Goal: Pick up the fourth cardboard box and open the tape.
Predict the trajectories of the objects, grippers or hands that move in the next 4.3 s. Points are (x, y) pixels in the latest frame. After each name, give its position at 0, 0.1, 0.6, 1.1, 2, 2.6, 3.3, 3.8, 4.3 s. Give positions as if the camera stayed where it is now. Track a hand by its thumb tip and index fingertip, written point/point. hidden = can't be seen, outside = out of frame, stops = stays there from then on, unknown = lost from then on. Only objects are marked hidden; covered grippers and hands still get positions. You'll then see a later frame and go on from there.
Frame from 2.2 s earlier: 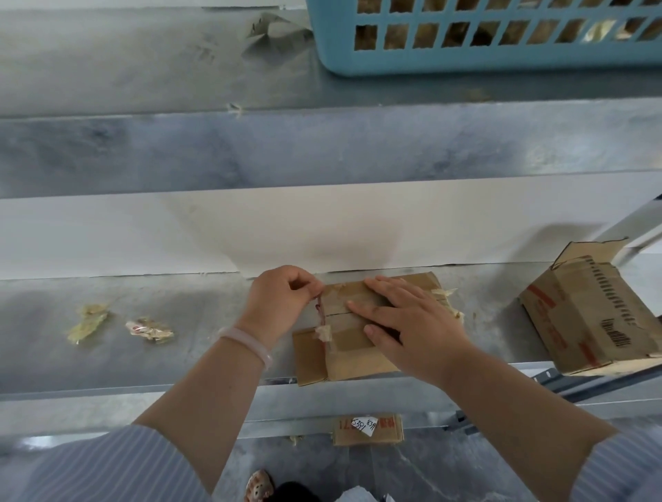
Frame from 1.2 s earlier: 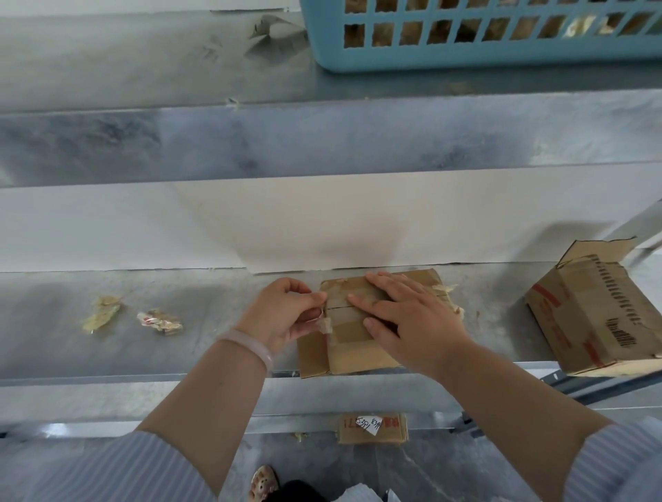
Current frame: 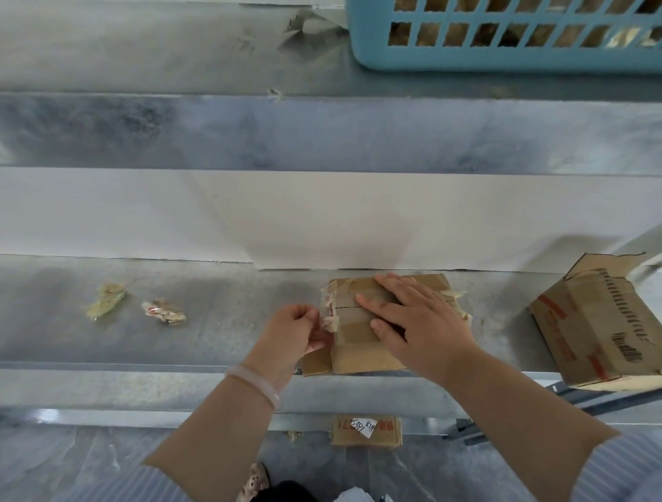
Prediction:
brown cardboard box with white and pink labels: (372, 325) (373, 325) (374, 325) (375, 326) (378, 326) (386, 329) (382, 325) (375, 325) (368, 323)
crumpled piece of yellowish packing tape: (329, 321) (330, 322) (330, 318) (330, 318) (340, 303) (379, 290) (397, 287) (373, 301) (389, 303)
left hand: (314, 313)/(320, 317) (313, 309)/(319, 312) (307, 298)/(313, 292) (328, 296)/(330, 293) (336, 295)/(336, 293) (370, 291)/(375, 287) (373, 319)/(368, 284) (374, 318)/(372, 271) (371, 316)/(377, 274)
right hand: (375, 319)/(357, 295) (376, 318)/(357, 294) (373, 318)/(356, 293) (372, 317)/(355, 292) (371, 317)/(356, 291) (369, 298)/(371, 303) (407, 293)/(416, 296) (379, 299)/(386, 297) (385, 301)/(389, 308)

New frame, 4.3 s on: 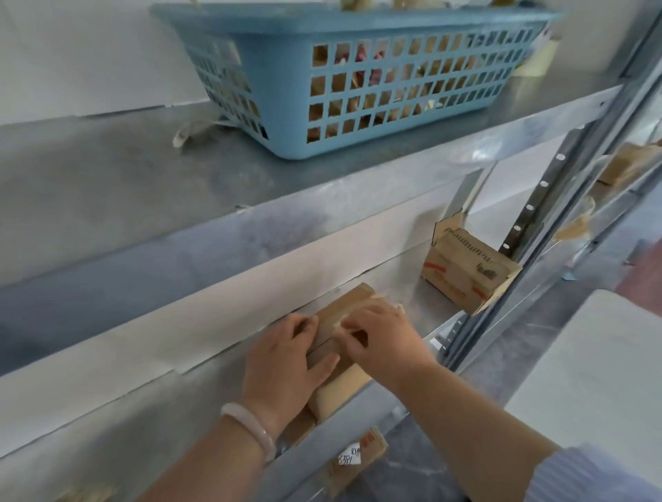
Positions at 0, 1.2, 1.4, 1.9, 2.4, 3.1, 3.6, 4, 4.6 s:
brown cardboard box with white and pink labels: (333, 357) (356, 350) (358, 351) (361, 342) (363, 339) (366, 340) (365, 333) (364, 341) (357, 336)
crumpled piece of yellowish packing tape: (340, 329) (374, 303) (378, 303) (391, 298) (399, 302) (399, 296) (390, 305) (393, 312) (404, 292)
left hand: (335, 349)/(316, 310) (370, 350)/(359, 304) (367, 352)/(352, 313) (369, 352)/(356, 317) (369, 349)/(355, 311) (370, 352)/(357, 311) (368, 352)/(357, 310) (367, 349)/(356, 309) (339, 321)/(340, 306)
right hand: (338, 329)/(342, 333) (379, 301)/(381, 302) (379, 295)/(376, 296) (396, 292)/(397, 294) (407, 296)/(410, 297) (399, 295)/(404, 288) (384, 301)/(381, 309) (390, 313)/(395, 315) (396, 277)/(394, 269)

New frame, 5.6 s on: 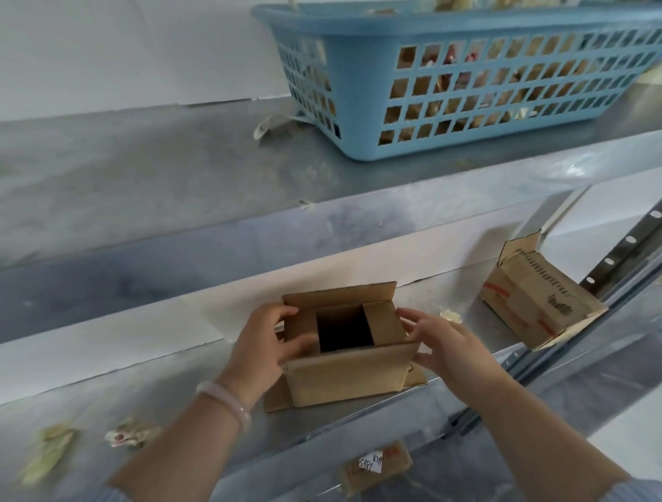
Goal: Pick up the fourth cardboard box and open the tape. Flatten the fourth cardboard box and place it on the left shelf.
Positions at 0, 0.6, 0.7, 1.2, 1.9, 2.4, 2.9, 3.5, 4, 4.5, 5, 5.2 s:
brown cardboard box with white and pink labels: (346, 350) (344, 347) (347, 349) (367, 359) (343, 384) (335, 373) (338, 367) (360, 409) (276, 472) outside outside outside
left hand: (318, 334)/(300, 311) (340, 363)/(298, 317) (335, 361)/(299, 318) (290, 411)/(335, 364) (337, 410)/(316, 338) (337, 374)/(317, 329) (352, 383)/(320, 335) (327, 435)/(289, 403) outside/(192, 481) outside outside outside
right hand: (411, 324)/(395, 323) (366, 354)/(394, 308) (377, 340)/(397, 305) (442, 305)/(415, 327) (396, 368)/(403, 350) (354, 366)/(356, 324) (353, 366)/(358, 322) (403, 402)/(410, 353) (330, 453)/(339, 381) outside outside outside

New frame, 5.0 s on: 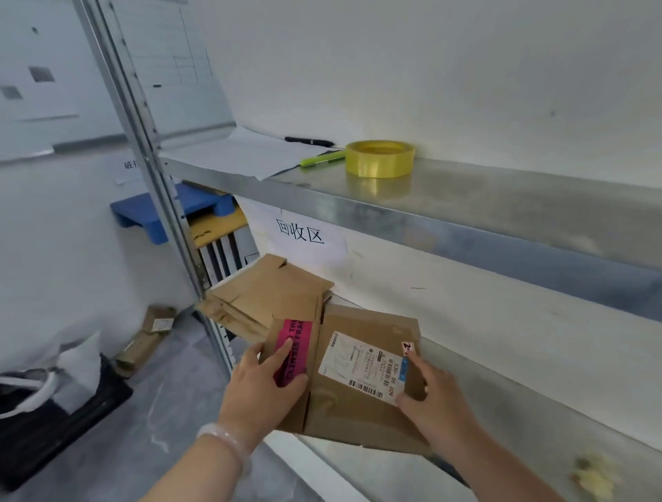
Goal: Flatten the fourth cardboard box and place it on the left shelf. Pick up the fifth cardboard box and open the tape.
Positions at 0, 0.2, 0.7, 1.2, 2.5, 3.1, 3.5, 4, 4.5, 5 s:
brown cardboard box with white and pink labels: (346, 377) (310, 331) (275, 293) (269, 295) hidden hidden hidden hidden hidden hidden
left hand: (305, 372)/(288, 334) (282, 335)/(259, 303) (249, 289)/(244, 265) (251, 288)/(254, 268) unknown
right hand: (394, 389)/(408, 345) (351, 345)/(365, 309) (308, 317)/(320, 296) (286, 313)/(313, 295) unknown

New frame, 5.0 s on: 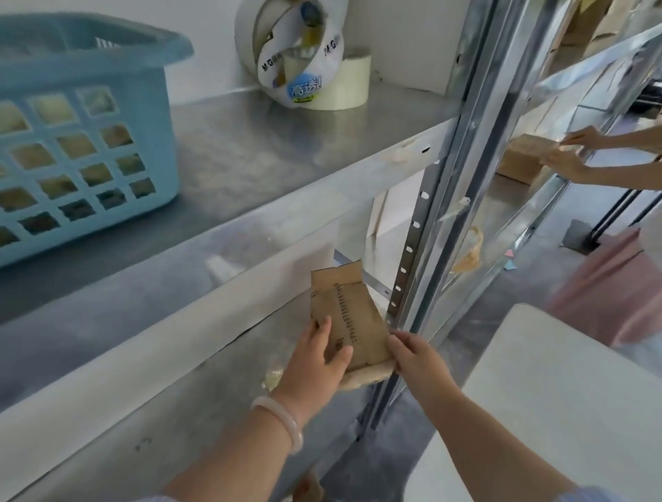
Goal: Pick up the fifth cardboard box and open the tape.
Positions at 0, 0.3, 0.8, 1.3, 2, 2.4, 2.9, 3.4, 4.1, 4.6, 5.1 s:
small cardboard box with red stripes and black print: (350, 326) (340, 323) (246, 366) (89, 485) outside outside outside (94, 494) outside outside outside
left hand: (349, 343)/(326, 309) (344, 357)/(318, 309) (128, 388)/(165, 384) outside outside outside outside outside outside outside outside
right hand: (388, 335)/(383, 335) (364, 350)/(375, 333) (285, 424)/(285, 326) outside/(102, 444) outside/(124, 456) outside/(71, 493) outside outside outside outside outside

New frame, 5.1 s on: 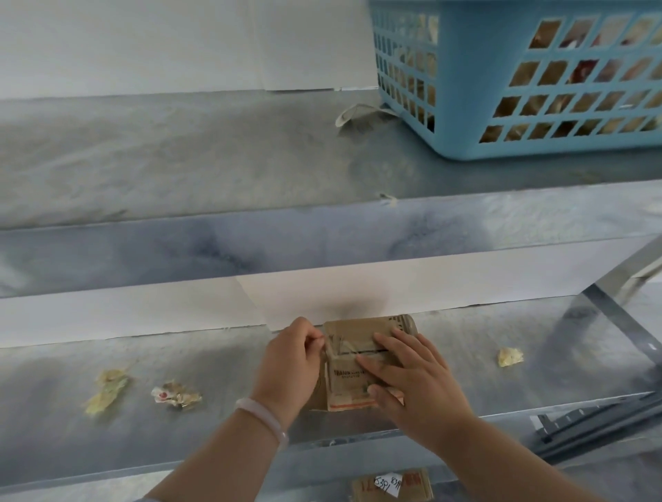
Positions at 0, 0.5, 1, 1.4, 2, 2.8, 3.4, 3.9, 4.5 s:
small cardboard box with red stripes and black print: (367, 362) (369, 363) (363, 377) (361, 378) (363, 378) (362, 376) (380, 369) stops
left hand: (318, 336)/(318, 344) (329, 365)/(336, 357) (322, 346)/(331, 350) (329, 337)/(329, 339) (321, 332)/(327, 343) (345, 354)/(339, 349) (397, 370)/(388, 338) stops
right hand: (371, 384)/(355, 356) (368, 385)/(355, 357) (363, 380)/(363, 371) (363, 377)/(363, 372) (363, 377)/(362, 373) (380, 376)/(356, 358) (425, 391)/(420, 384) (427, 382)/(427, 387) (431, 388)/(430, 398)

